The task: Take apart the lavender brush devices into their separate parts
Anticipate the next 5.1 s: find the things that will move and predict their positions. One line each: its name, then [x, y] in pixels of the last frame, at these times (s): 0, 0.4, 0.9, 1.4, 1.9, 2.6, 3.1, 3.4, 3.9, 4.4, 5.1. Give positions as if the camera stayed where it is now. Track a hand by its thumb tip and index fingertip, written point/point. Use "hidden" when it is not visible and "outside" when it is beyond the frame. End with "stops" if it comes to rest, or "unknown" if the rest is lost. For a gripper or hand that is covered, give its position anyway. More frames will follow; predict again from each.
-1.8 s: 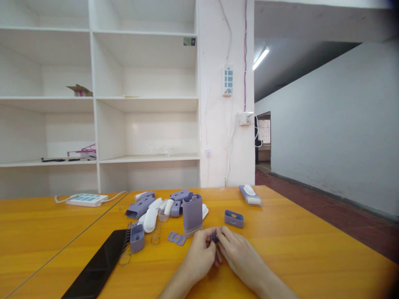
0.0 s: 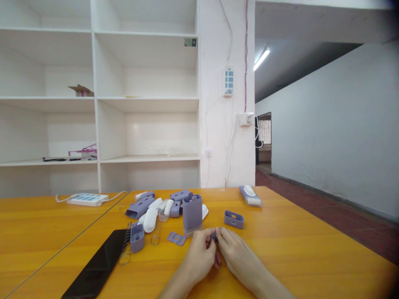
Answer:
small lavender plastic plate: [214, 238] [214, 234] [214, 235] [214, 235] [211, 235] [210, 234] [211, 236] [213, 236] [212, 227] [215, 234] [217, 245]
metal coil spring: hidden hidden hidden hidden hidden hidden hidden hidden [231, 253] [211, 219] [215, 222]
left hand: [222, 236]/[226, 237] [219, 235]/[225, 235] [219, 235]/[225, 235] [218, 235]/[224, 234] [217, 236]/[222, 236] [213, 239]/[216, 237] [215, 243]/[218, 233] [215, 239]/[218, 229] [213, 229]/[214, 227] [213, 231]/[208, 228] [205, 235]/[203, 241]
right hand: [227, 246]/[214, 236] [224, 243]/[213, 233] [223, 242]/[214, 233] [226, 242]/[215, 228] [224, 245]/[212, 232] [222, 246]/[211, 237] [220, 244]/[212, 238] [222, 242]/[213, 240] [226, 225]/[223, 220] [224, 238]/[218, 225] [221, 247]/[219, 246]

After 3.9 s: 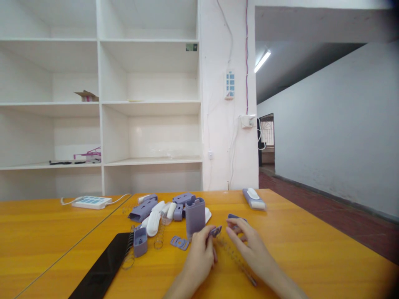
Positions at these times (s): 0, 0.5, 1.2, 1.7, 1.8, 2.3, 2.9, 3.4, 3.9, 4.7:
small lavender plastic plate: [216, 232] [219, 238] [221, 250] [218, 246] [218, 246] [218, 246] [221, 249] [225, 257] [224, 265] [230, 277]
metal coil spring: [236, 258] [215, 223] [218, 227] [219, 222] [219, 222] [219, 222] [217, 223] [221, 230] [232, 243] [234, 245]
lavender oval end cap: [237, 219] [237, 219] [237, 219] [237, 219] [237, 219] [237, 223] [247, 230] [243, 221] [243, 223] [241, 227]
left hand: [217, 233]/[218, 232] [216, 236]/[212, 233] [209, 240]/[206, 246] [176, 208]/[172, 203] [175, 207]/[172, 202] [219, 235]/[216, 222] [218, 255]/[218, 232] [222, 264]/[221, 244] [227, 265]/[233, 256] [230, 271]/[235, 268]
right hand: [230, 229]/[226, 224] [229, 243]/[222, 230] [225, 252]/[223, 251] [230, 238]/[229, 235] [237, 228]/[234, 228] [240, 230]/[232, 216] [242, 223]/[244, 219] [245, 217]/[248, 222] [247, 216]/[244, 216] [242, 219]/[239, 221]

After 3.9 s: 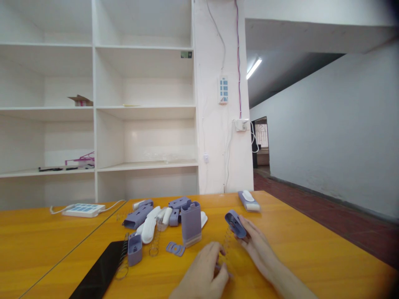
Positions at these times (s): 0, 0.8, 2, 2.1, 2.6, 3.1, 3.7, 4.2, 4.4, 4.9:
small lavender plastic plate: [218, 269] [225, 281] [225, 278] stops
left hand: [222, 268]/[227, 260] [224, 275]/[230, 272] stops
right hand: [240, 218]/[238, 219] [236, 221]/[233, 224] stops

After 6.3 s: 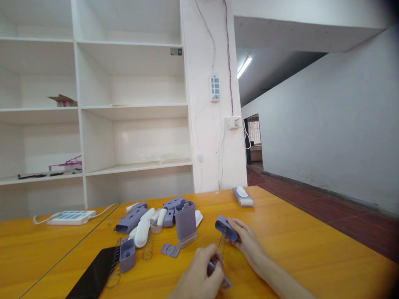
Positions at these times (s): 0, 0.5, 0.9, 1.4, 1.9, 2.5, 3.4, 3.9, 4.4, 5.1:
small lavender plastic plate: [219, 274] [219, 274] [218, 272] [218, 273] [219, 271] [218, 260] [211, 242] [226, 276] [230, 271] [220, 254]
metal coil spring: [222, 243] [221, 245] [221, 245] [221, 246] [223, 240] [221, 247] [220, 246] [220, 246] [222, 247] [225, 233]
lavender oval end cap: [226, 229] [225, 231] [224, 233] [221, 235] [227, 224] [225, 235] [214, 232] [215, 237] [220, 242] [231, 213]
left hand: [218, 264]/[223, 266] [218, 264]/[222, 266] [217, 263]/[221, 265] [218, 262]/[222, 265] [221, 267]/[222, 257] [226, 266]/[225, 253] [207, 233]/[212, 237] [227, 277]/[232, 271] [228, 270]/[234, 268] [199, 230]/[196, 232]
right hand: [228, 218]/[225, 223] [226, 220]/[224, 225] [223, 222]/[221, 228] [223, 224]/[218, 229] [229, 215]/[227, 219] [223, 221]/[226, 233] [223, 230]/[219, 223] [223, 224]/[220, 237] [222, 222]/[223, 239] [236, 211]/[234, 210]

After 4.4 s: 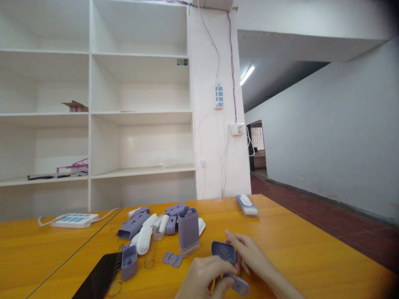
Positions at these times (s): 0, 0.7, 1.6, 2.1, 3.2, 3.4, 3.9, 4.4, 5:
small lavender plastic plate: [236, 284] [224, 265] [212, 217] [207, 222] [208, 223] [208, 223] [210, 223] [207, 226] [205, 228]
metal coil spring: [227, 257] [229, 244] [216, 196] [212, 201] [211, 203] [211, 202] [211, 203] [209, 204] [209, 206]
lavender oval end cap: [224, 252] [235, 222] [223, 173] [216, 179] [213, 180] [214, 180] [213, 181] [211, 182] [210, 187]
lavender brush body with clear base: [189, 232] [189, 225] [211, 249] stops
left hand: [234, 282]/[240, 281] [204, 238]/[200, 241] [212, 269]/[209, 232] stops
right hand: [226, 231]/[227, 249] [240, 220]/[238, 219] [228, 174]/[227, 170] [220, 180]/[219, 177] [216, 181]/[216, 177] [216, 181]/[217, 177] [216, 181]/[216, 179] [214, 182]/[214, 179] [214, 188]/[213, 183]

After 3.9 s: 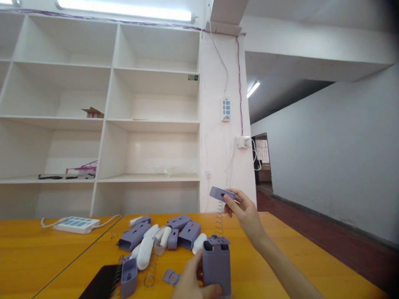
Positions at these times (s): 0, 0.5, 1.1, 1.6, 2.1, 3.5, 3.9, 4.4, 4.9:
metal coil spring: [220, 219] [217, 220] [218, 222] [217, 236] hidden hidden hidden hidden hidden
lavender oval end cap: [223, 195] [220, 197] [219, 202] [218, 223] [216, 234] [218, 243] [218, 244] [218, 246] [219, 247]
lavender brush body with clear base: [216, 269] [217, 269] [216, 271] [217, 269] [217, 269] [219, 283] stops
left hand: [219, 294]/[211, 249] [220, 293]/[211, 248] [218, 295]/[212, 250] [219, 295]/[213, 249] [220, 280]/[208, 244] [223, 257]/[220, 244] [225, 260]/[220, 242] [225, 263]/[215, 242] [219, 270]/[215, 236]
right hand: [225, 196]/[225, 193] [223, 197]/[223, 194] [223, 203]/[222, 198] [222, 225]/[220, 219] [223, 235]/[219, 229] [224, 247]/[218, 238] [223, 249]/[218, 239] [223, 249]/[217, 241] [233, 248]/[218, 241]

